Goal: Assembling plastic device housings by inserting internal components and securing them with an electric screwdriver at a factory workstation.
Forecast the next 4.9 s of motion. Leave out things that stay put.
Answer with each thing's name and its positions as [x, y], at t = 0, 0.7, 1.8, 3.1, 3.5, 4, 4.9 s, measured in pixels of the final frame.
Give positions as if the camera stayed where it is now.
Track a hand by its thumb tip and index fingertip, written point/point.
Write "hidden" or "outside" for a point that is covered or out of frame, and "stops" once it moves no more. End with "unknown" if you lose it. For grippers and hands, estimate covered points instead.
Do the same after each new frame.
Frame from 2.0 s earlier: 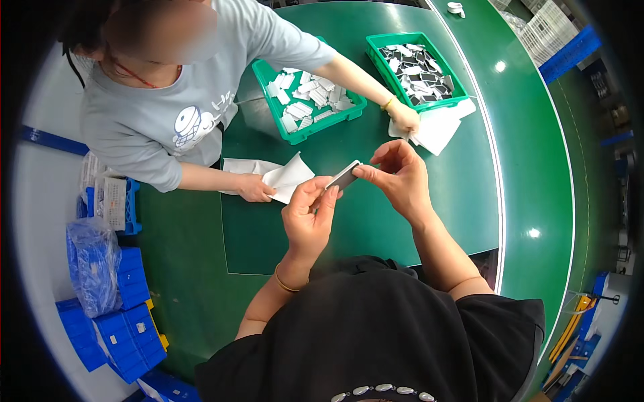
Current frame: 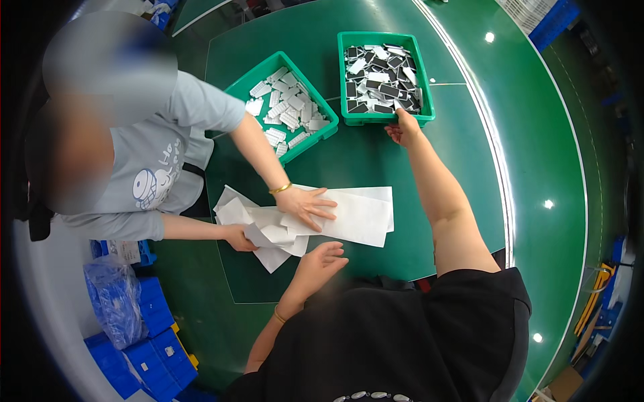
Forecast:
left hand: [343, 262]/[340, 247] [362, 271]/[357, 255] [335, 309]/[336, 303] [373, 307]/[375, 307] [377, 318]/[379, 320] [383, 333]/[380, 332] [369, 366]/[382, 360]
right hand: [394, 109]/[389, 122] [395, 130]/[392, 150] [339, 337]/[348, 333] [337, 348]/[339, 350] [341, 358]/[341, 358] [341, 366]/[340, 364] [332, 371]/[328, 367]

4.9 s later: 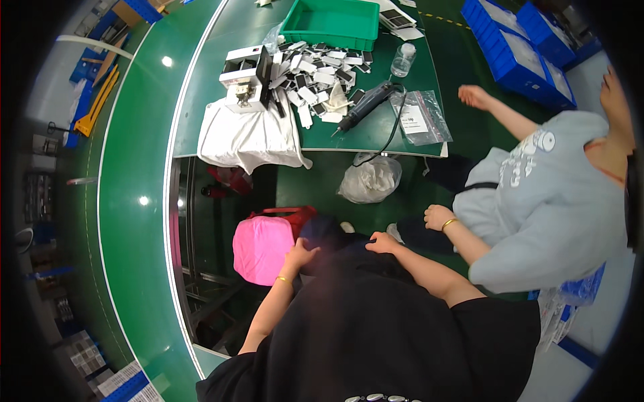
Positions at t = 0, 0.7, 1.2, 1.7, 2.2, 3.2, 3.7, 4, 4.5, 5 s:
flat white and black plastic housing: [305, 116] [305, 116] [305, 116] [305, 116] [313, 127] hidden hidden hidden hidden hidden
left hand: [319, 250]/[305, 242] [289, 210]/[276, 197] [261, 187]/[256, 189] [268, 192]/[261, 184] [269, 193]/[261, 187] [257, 185]/[263, 178] [253, 167]/[264, 168] [258, 164]/[266, 171] [251, 186]/[261, 187] [250, 192]/[253, 194]
right hand: [366, 247]/[372, 239] [334, 184]/[341, 179] [340, 117]/[339, 112] [322, 118]/[326, 120] [320, 137]/[324, 135] [335, 214]/[347, 213] [315, 220]/[319, 233] [298, 240]/[297, 242] [280, 219]/[280, 220] [277, 216]/[279, 221]

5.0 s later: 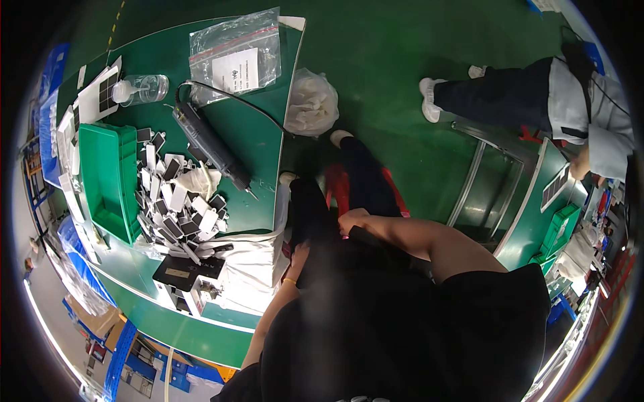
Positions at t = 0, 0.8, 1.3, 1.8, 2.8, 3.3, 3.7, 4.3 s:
left hand: [308, 247]/[309, 243] [305, 237]/[299, 234] [286, 209]/[278, 205] [293, 217]/[276, 212] [297, 232]/[280, 231] [295, 232]/[279, 232] [291, 230]/[276, 230] [288, 231]/[275, 231]
right hand: [340, 232]/[345, 229] [315, 220]/[314, 217] [308, 206]/[309, 204] [303, 206]/[299, 201] [303, 213]/[299, 209] [305, 206]/[302, 201] [304, 196]/[302, 192] [303, 202]/[302, 198]

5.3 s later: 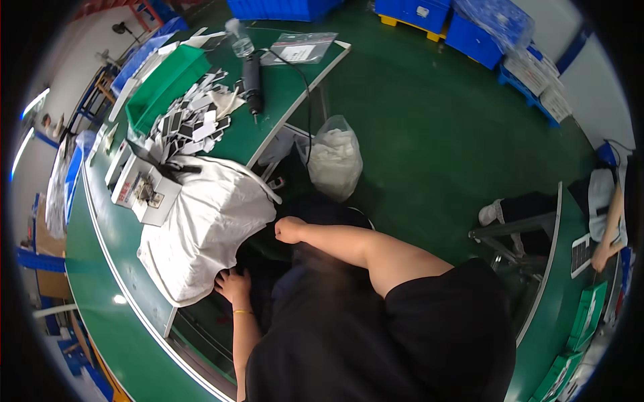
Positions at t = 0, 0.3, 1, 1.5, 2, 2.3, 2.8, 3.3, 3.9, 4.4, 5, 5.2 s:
left hand: [246, 271]/[231, 265] [245, 270]/[230, 265] [246, 270]/[231, 264] [248, 267]/[245, 263] [262, 251]/[244, 244] [265, 253]/[247, 244] [257, 265]/[239, 257] [260, 261]/[243, 251] [263, 259]/[253, 253] [250, 257]/[238, 250] [236, 264]/[237, 262] [235, 263]/[232, 262]
right hand: [278, 237]/[280, 236] [277, 232]/[278, 233] [279, 232]/[281, 234] [286, 206]/[284, 204] [272, 163]/[264, 146] [300, 169]/[290, 151] [304, 187]/[304, 183] [304, 181]/[309, 180] [260, 249]/[257, 243] [252, 244]/[248, 238] [247, 247]/[238, 238] [246, 241]/[240, 230]

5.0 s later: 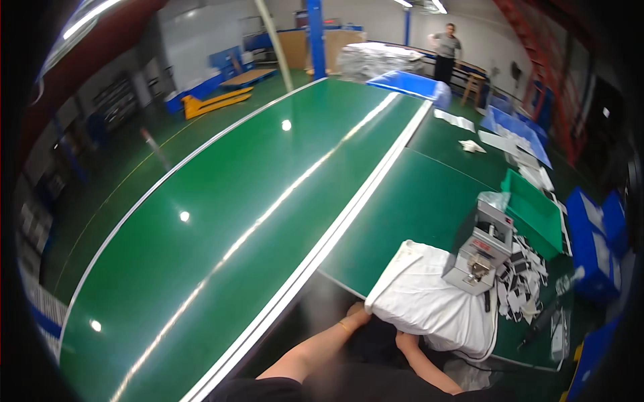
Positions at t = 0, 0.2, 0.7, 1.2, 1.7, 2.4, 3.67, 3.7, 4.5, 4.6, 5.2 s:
left hand: [371, 306]/[372, 305] [375, 307]/[373, 302] [381, 310]/[377, 299] [360, 310]/[359, 304] [348, 329]/[348, 321] [394, 330]/[388, 304] [400, 345]/[398, 344] [399, 345]/[398, 343] [403, 345]/[404, 341] [398, 351]/[397, 349] [407, 369]/[407, 367]
right hand: [397, 327]/[404, 317] [403, 326]/[411, 318] [403, 334]/[410, 328] [398, 338]/[400, 335] [391, 344]/[392, 343] [439, 324]/[451, 318] [443, 340]/[453, 333] [442, 339]/[453, 331] [420, 347]/[427, 347] [424, 349]/[429, 351] [417, 332]/[424, 327]

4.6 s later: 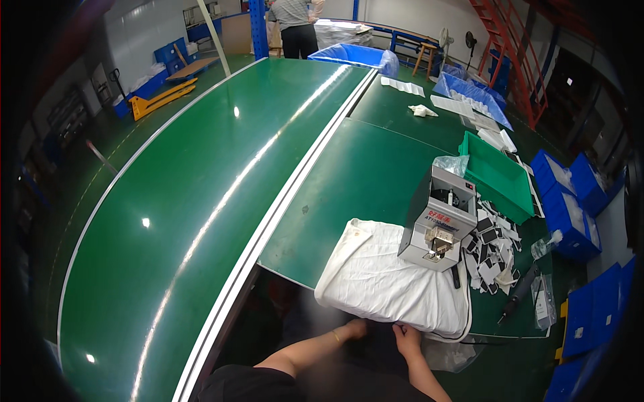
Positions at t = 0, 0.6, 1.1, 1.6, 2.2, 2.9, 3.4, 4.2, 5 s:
left hand: [368, 332]/[367, 329] [376, 356]/[377, 353] [552, 384]/[574, 355] unknown
right hand: [394, 327]/[400, 327] [382, 311]/[389, 304] unknown

